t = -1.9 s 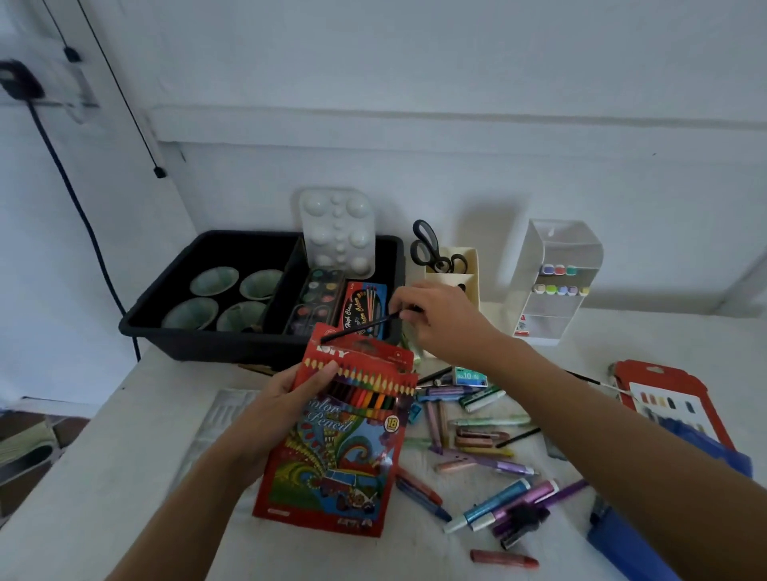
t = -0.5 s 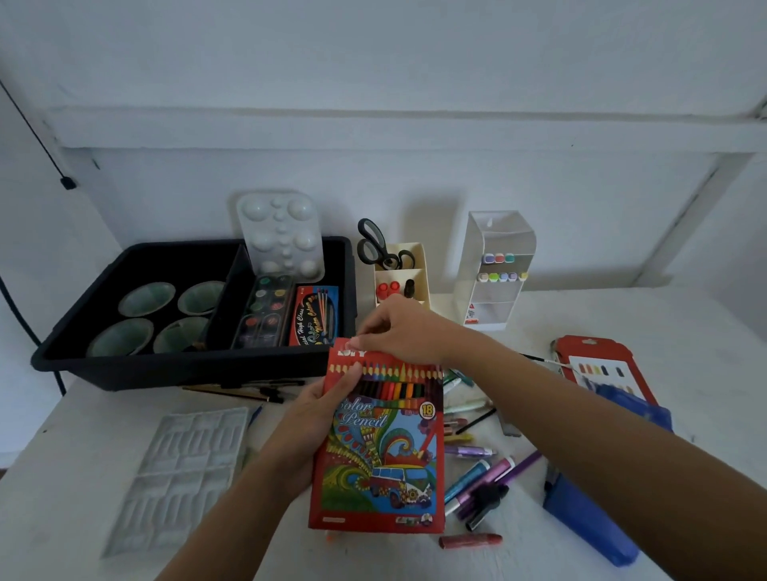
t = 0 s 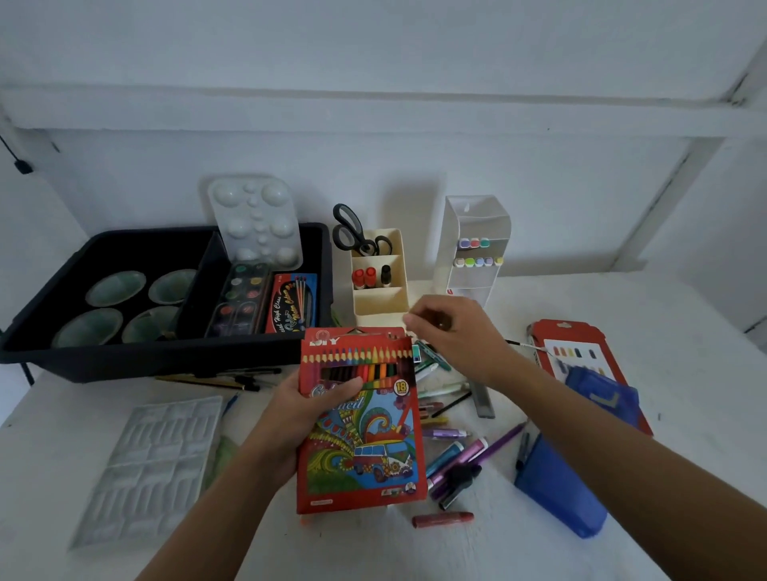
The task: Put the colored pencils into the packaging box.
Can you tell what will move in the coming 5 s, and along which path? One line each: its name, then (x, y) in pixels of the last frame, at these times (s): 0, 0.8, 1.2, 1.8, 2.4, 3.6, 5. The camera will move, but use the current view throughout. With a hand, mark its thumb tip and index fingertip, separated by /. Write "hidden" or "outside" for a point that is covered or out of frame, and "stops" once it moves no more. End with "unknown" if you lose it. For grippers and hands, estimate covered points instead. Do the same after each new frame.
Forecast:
red colored pencil box: (360, 419) (368, 430) (333, 424) (282, 434) (271, 431) (219, 407) (223, 390)
purple colored pencil: (491, 449) (478, 447) (435, 370) (334, 344) (277, 319) hidden hidden
left hand: (362, 389)/(350, 375) (372, 403)/(361, 387) (350, 404)/(327, 382) (303, 414)/(285, 384) (285, 400)/(276, 367) (195, 352)/(205, 353) (200, 336)/(213, 336)
right hand: (404, 317)/(406, 330) (497, 430)/(483, 426) (462, 364)/(451, 363) (373, 334)/(365, 334) (291, 286)/(292, 285) (360, 381)/(359, 383) (387, 354)/(378, 357)

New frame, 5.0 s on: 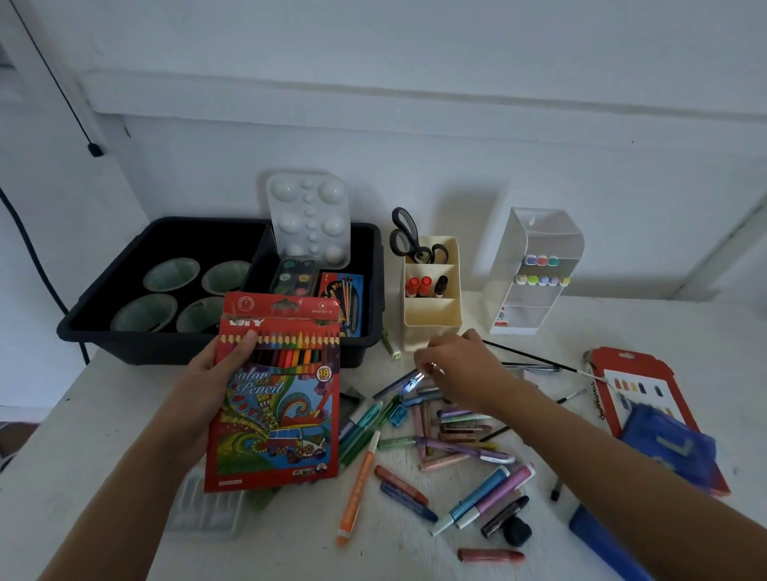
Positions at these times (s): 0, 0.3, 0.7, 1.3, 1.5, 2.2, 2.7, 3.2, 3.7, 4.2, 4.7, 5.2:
red colored pencil box: (276, 393) (303, 390) (332, 400) (336, 424) (330, 430) (347, 431) (346, 428) (341, 433) (356, 418) (368, 401) (371, 388) (373, 401)
gray colored pencil: (399, 382) (417, 356) (405, 308) (377, 338) (385, 344) (392, 333) (382, 321) hidden hidden hidden hidden hidden
dark brown colored pencil: hidden hidden hidden hidden hidden hidden (519, 367) (519, 367) (519, 367) (509, 354) (502, 344) (476, 332)
left hand: (259, 336)/(268, 336) (288, 336)/(296, 337) (326, 345)/(332, 344) (342, 363)/(348, 362) (340, 366)/(344, 366) (363, 372)/(365, 364) (352, 368)/(358, 365) (351, 367)/(358, 368) (359, 358)/(366, 361) (366, 340)/(369, 348) (367, 332)/(370, 339) (387, 382)/(373, 354)
right hand: (436, 368)/(426, 371) (458, 366)/(439, 365) (434, 320)/(407, 305) (397, 325)/(394, 327) (397, 338)/(397, 335) (388, 337)/(384, 330) (400, 304)/(416, 279) (342, 332)/(354, 314) (427, 328)/(420, 333) (490, 380)/(487, 377) (500, 359)/(492, 353) (482, 333)/(477, 332)

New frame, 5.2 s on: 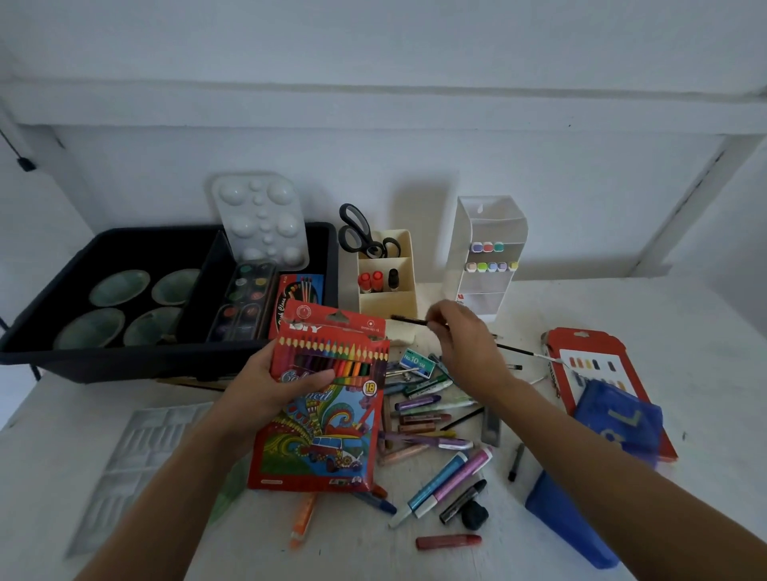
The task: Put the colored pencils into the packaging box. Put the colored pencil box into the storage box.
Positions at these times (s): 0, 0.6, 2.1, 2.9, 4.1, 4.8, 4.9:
red colored pencil box: (321, 399) (308, 422) (296, 416) (251, 403) (52, 504) (72, 495) (85, 492)
dark brown colored pencil: (422, 322) (303, 332) hidden hidden hidden hidden hidden
white ridged plastic tray: (138, 473) (138, 473) (138, 473) (138, 473) (161, 484) (170, 489) (170, 490)
left hand: (333, 379)/(322, 352) (311, 373)/(312, 366) (255, 347)/(278, 343) (230, 379)/(242, 372) (37, 473)/(29, 448) (58, 455)/(30, 423) (70, 452)/(28, 414)
right hand: (434, 323)/(430, 322) (331, 318)/(310, 319) (248, 337)/(240, 327) (253, 380)/(257, 341) (109, 465)/(105, 399) (131, 484)/(118, 441) (132, 486)/(117, 439)

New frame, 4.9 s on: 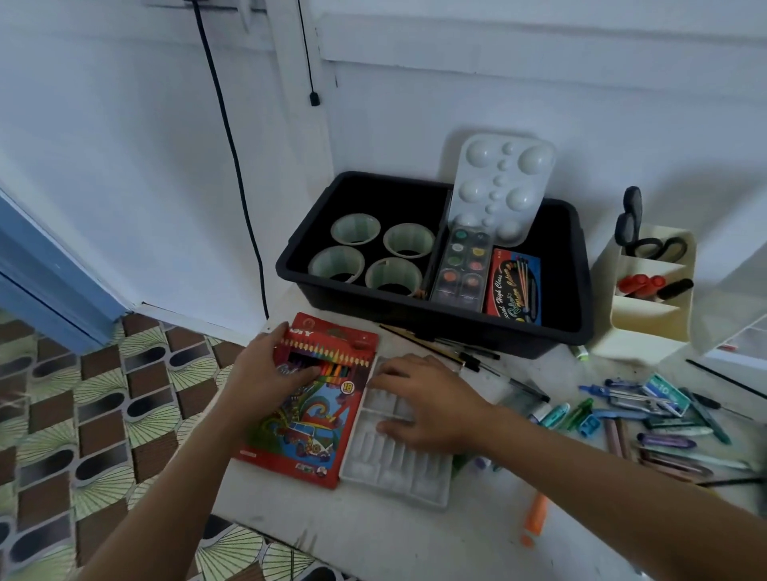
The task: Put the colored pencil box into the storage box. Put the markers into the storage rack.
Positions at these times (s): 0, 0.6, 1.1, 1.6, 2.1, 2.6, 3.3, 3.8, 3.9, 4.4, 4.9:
white ridged plastic tray: (401, 436) (409, 432) (438, 425) stops
black-capped clear pen: (479, 365) (479, 365) (479, 365) (490, 372) (566, 372) (713, 343) (667, 367) (661, 338) (669, 336) (655, 309) (648, 314)
black-capped clear pen: (477, 351) (477, 351) (477, 351) (504, 370) (670, 339) outside (720, 346) (721, 316) (696, 312) (666, 318) (657, 321)
left hand: (321, 370)/(287, 325) (357, 367)/(363, 351) (441, 374)/(442, 357) (456, 356)/(469, 356) (549, 377)/(556, 358) (687, 338)/(680, 324) (679, 341)/(654, 327) (649, 315)/(657, 315) (658, 317)/(662, 322) (641, 325)/(654, 314) (665, 316)/(669, 311)
right hand: (376, 421)/(362, 373) (416, 366)/(414, 362) (517, 399)/(505, 378) (525, 391)/(517, 376) (659, 357)/(662, 355) outside (724, 369)/(704, 356) (712, 314)/(687, 315) (688, 315)/(668, 320) (657, 324)/(644, 315) (634, 321)/(619, 310)

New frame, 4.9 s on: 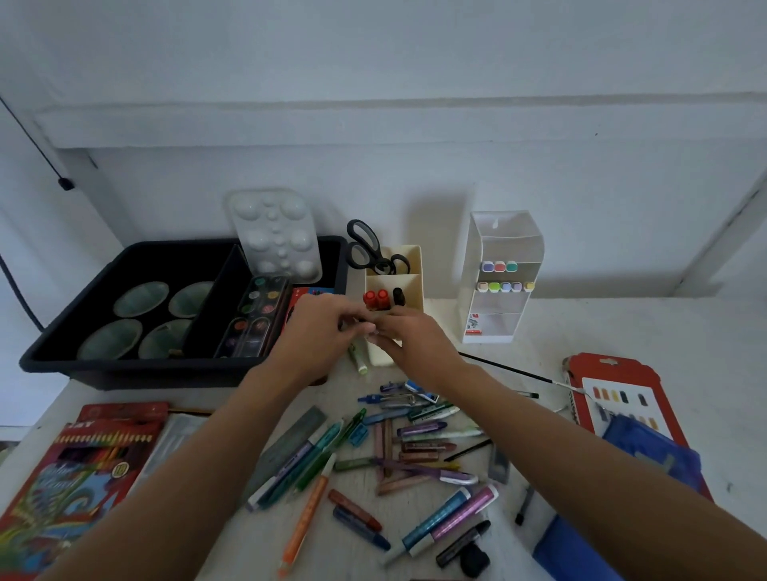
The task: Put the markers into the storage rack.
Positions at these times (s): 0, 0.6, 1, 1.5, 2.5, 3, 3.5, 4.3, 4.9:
black-capped clear pen: (383, 328) (368, 334) stops
lime green marker: (357, 356) (357, 356) (357, 356) (349, 372) (381, 394) (446, 384) (535, 361) (559, 288) (542, 276)
purple and white marker: (283, 470) (283, 470) (283, 470) (283, 470) (305, 438) (350, 411) (428, 401) (469, 301) (483, 293)
left hand: (372, 324)/(377, 319) (340, 338)/(342, 323) (299, 369)/(309, 352) (291, 377)/(303, 366) (301, 445)/(306, 444) (351, 411)/(355, 411) (434, 399)/(440, 399) (467, 299)/(464, 292) (494, 295)/(492, 276)
right hand: (368, 332)/(364, 324) (382, 353)/(383, 351) (344, 384)/(342, 367) (346, 383)/(346, 377) (379, 399)/(375, 390) (460, 375)/(462, 364) (555, 365)/(558, 350) (587, 291)/(599, 289) (538, 277)/(554, 272)

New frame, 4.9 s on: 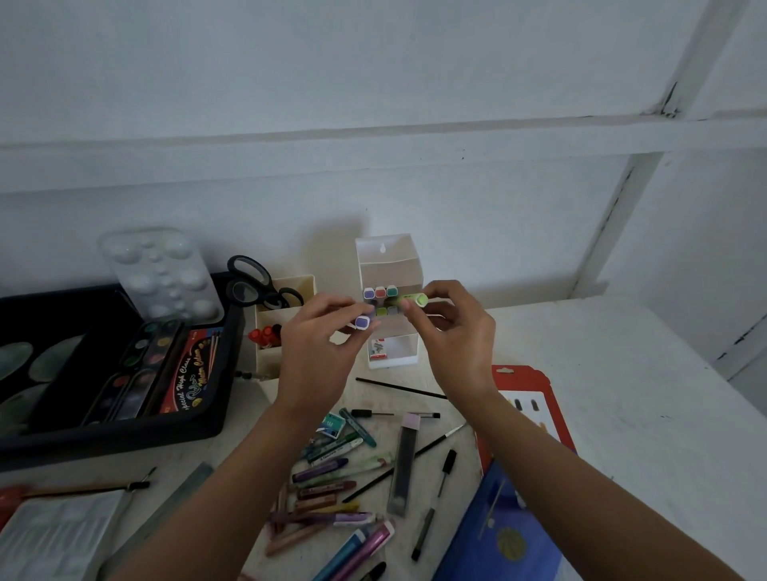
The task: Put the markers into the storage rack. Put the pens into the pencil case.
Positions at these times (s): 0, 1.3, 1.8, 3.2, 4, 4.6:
lime green marker: (413, 300) (382, 302) stops
purple and white marker: (362, 321) (368, 305) stops
blue-capped clear pen: (294, 436) (294, 436) (294, 436) (294, 436) (344, 407) (471, 412)
left hand: (370, 323)/(366, 305) (368, 304)/(358, 281) (367, 305)/(362, 285) (260, 469)/(274, 442) (261, 461)/(272, 458) (472, 524)/(462, 504)
right hand: (407, 301)/(421, 296) (383, 306)/(386, 295) (383, 307)/(384, 296) (309, 446)/(305, 423) (340, 417)/(333, 421) (484, 424)/(471, 415)

